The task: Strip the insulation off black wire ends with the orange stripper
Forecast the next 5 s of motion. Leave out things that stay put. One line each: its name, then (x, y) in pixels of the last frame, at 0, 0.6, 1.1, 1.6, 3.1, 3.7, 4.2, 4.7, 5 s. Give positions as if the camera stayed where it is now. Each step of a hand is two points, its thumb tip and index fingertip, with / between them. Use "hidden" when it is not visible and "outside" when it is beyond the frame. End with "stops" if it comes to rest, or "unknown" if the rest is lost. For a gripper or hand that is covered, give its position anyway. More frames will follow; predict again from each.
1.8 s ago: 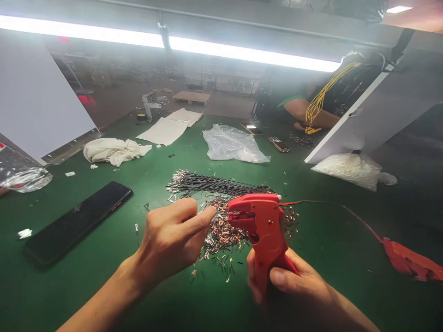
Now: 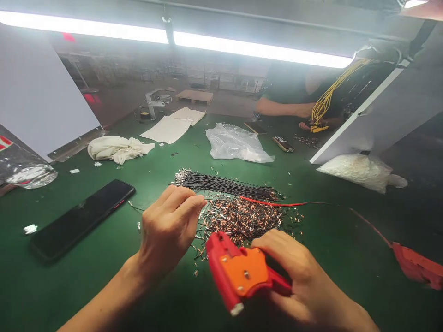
orange and red wire stripper: (255, 272) (226, 290) (225, 285) (225, 285) (225, 285) (225, 285) (225, 285) (241, 243) (264, 244)
single black wire with metal terminal: (163, 212) (171, 251) (168, 261) (165, 272) (157, 273) (153, 265) (125, 246) (124, 270) (132, 266)
left hand: (199, 203)/(204, 206) (224, 232)/(224, 242) (224, 246)/(226, 260) (227, 250)/(226, 268) (215, 245)/(224, 254) (214, 244)/(219, 254) (190, 216)/(195, 217) (191, 225)/(195, 227) (199, 236)/(208, 235)
right hand: (258, 285)/(252, 262) (234, 313)/(237, 267) (247, 246)/(244, 250) (248, 239)/(242, 245) (252, 232)/(244, 231) (244, 256)/(242, 261) (243, 318)/(234, 247) (258, 264)/(256, 238) (284, 287)/(240, 257)

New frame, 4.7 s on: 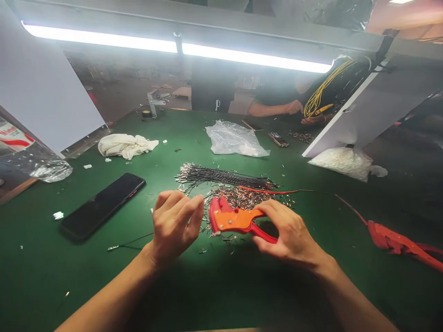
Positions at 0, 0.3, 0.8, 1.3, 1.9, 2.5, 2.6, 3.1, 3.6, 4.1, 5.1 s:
orange and red wire stripper: (241, 220) (259, 214) (258, 217) (256, 222) (255, 230) (258, 224) (258, 223) (253, 218) (267, 211) (258, 216) (267, 205)
single black wire with metal terminal: (152, 234) (158, 231) (158, 226) (154, 227) (173, 239) (177, 242) (177, 243) (177, 244) (179, 234) (176, 229) (171, 220)
left hand: (200, 204)/(204, 204) (207, 212)/(215, 209) (207, 215)/(214, 214) (204, 212)/(211, 212) (223, 231)/(232, 231) (225, 234)/(233, 230) (225, 235)/(234, 231) (223, 225)/(230, 226) (229, 232)/(236, 230) (224, 223)/(228, 226) (215, 224)/(217, 225)
right hand: (255, 236)/(253, 216) (273, 241)/(240, 228) (270, 244)/(239, 241) (269, 253)/(238, 247) (279, 243)/(249, 276) (271, 228)/(262, 265) (269, 227)/(263, 265) (260, 220)/(253, 251) (265, 236)/(244, 222) (260, 240)/(235, 231) (261, 227)/(244, 212)

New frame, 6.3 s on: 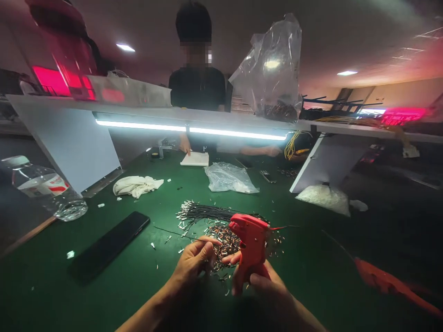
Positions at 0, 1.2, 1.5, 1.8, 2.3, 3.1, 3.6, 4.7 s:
orange and red wire stripper: (252, 253) (247, 262) (247, 264) (249, 264) (251, 265) (248, 262) (278, 243) (267, 230)
single black wire with metal terminal: (188, 237) (174, 227) (175, 228) (177, 228) (178, 233) (176, 250) (180, 258) (180, 263)
left hand: (213, 241)/(220, 245) (198, 223)/(203, 230) (199, 227)/(205, 233) (201, 228)/(205, 235) (205, 232)/(209, 242) (208, 242)/(213, 243) (215, 256)/(221, 256) (212, 255)/(219, 253)
right hand: (253, 279)/(231, 263) (254, 297)/(232, 284) (253, 296)/(232, 287) (253, 294)/(237, 295) (252, 286)/(243, 293) (251, 279)/(242, 292) (254, 257)/(252, 249) (255, 244)/(254, 239)

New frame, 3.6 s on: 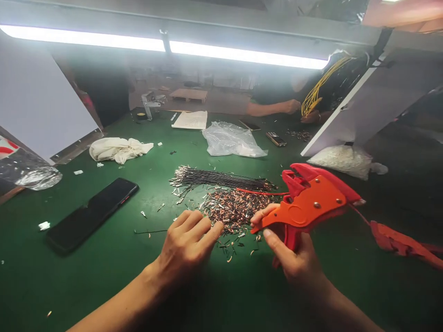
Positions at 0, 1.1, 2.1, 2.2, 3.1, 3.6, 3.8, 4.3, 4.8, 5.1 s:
orange and red wire stripper: (298, 213) (279, 196) (251, 229) (250, 231) (253, 232) (251, 233) (252, 234) (254, 234) (252, 230) (253, 234)
single black wire with metal terminal: (169, 231) (168, 238) (168, 237) (169, 237) (174, 244) (178, 244) (181, 244) (182, 244) (182, 241) (180, 238)
left hand: (214, 227)/(221, 228) (209, 226)/(218, 225) (212, 227)/(218, 229) (213, 229)/(222, 230) (215, 233)/(231, 225) (208, 235)/(226, 230) (211, 238)/(227, 232) (214, 241)/(230, 231) (215, 235)/(225, 227) (224, 233)/(232, 232)
right hand: (264, 228)/(261, 220) (263, 212)/(261, 206) (266, 273)/(244, 266) (266, 276)/(244, 271) (266, 264)/(250, 276) (263, 259)/(248, 278) (265, 259)/(248, 277) (264, 263)/(252, 282) (252, 243)/(251, 274) (252, 245)/(250, 277)

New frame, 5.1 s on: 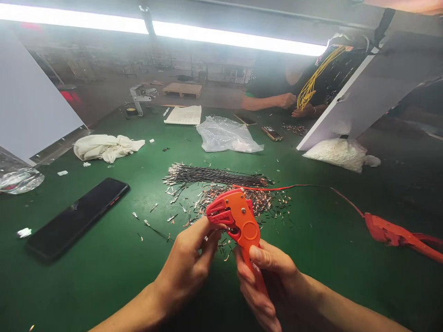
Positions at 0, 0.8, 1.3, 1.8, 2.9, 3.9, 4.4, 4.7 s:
orange and red wire stripper: (249, 233) (245, 234) (238, 229) (246, 226) (250, 230) (244, 232) (246, 235) (247, 231)
single black wire with metal terminal: (172, 242) (172, 239) (170, 267) (168, 270) (170, 266) (170, 275) stops
left hand: (219, 233)/(227, 232) (224, 231)/(232, 226) (244, 277)/(237, 238) (238, 262)/(235, 236) (216, 223)/(218, 235) (229, 241)/(227, 251) (232, 242)/(233, 252) (230, 239)/(227, 255)
right hand: (248, 245)/(247, 279) (257, 276)/(232, 276) (245, 278)/(223, 259) (266, 288)/(229, 257) (277, 288)/(240, 273) (259, 260)/(236, 273) (249, 245)/(243, 280) (247, 229)/(243, 268)

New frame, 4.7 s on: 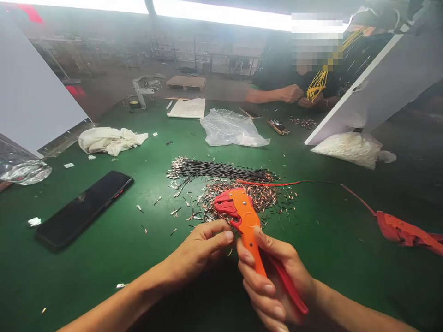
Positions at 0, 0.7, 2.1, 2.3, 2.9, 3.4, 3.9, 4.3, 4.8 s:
orange and red wire stripper: (251, 227) (251, 224) (267, 211) (268, 213) (257, 228) (258, 224) (277, 198) (263, 209) (259, 211)
single black wire with metal terminal: (172, 267) (169, 268) (166, 258) hidden hidden hidden (186, 242) (179, 230) (147, 252)
left hand: (234, 234)/(230, 250) (235, 229)/(225, 242) (220, 234)/(225, 234) (216, 233)/(224, 236) (207, 224)/(213, 231) (212, 227)/(219, 221) (235, 239)/(235, 215) (222, 225)/(227, 227) (203, 206)/(202, 227)
right hand: (251, 225)/(247, 264) (252, 219)/(249, 256) (252, 224)/(245, 222) (251, 225)/(243, 223) (245, 239)/(239, 235) (245, 236)/(241, 233) (266, 211)/(252, 211) (256, 226)/(239, 228) (257, 233)/(238, 234)

